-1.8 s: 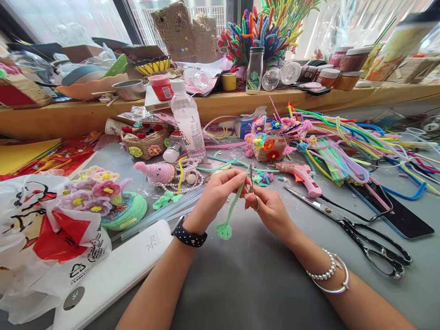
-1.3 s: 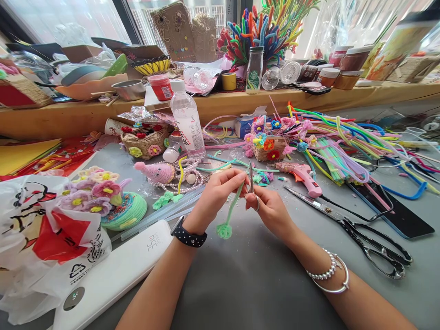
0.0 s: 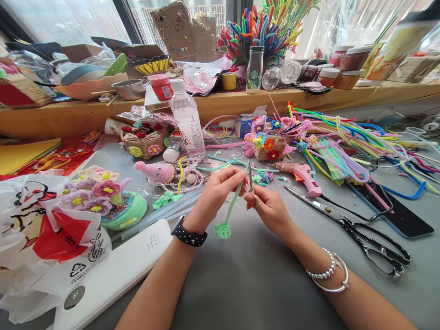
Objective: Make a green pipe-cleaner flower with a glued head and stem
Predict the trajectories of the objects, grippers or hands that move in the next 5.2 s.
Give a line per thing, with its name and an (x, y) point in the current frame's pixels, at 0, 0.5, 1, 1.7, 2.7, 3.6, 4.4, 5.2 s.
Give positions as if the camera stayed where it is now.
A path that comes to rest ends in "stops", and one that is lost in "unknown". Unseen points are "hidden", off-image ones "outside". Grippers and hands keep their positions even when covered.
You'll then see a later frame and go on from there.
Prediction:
green pipe-cleaner flower with stem: (230, 210) (230, 210) (231, 210) (228, 206) (232, 211) (235, 215) (237, 214) (241, 217)

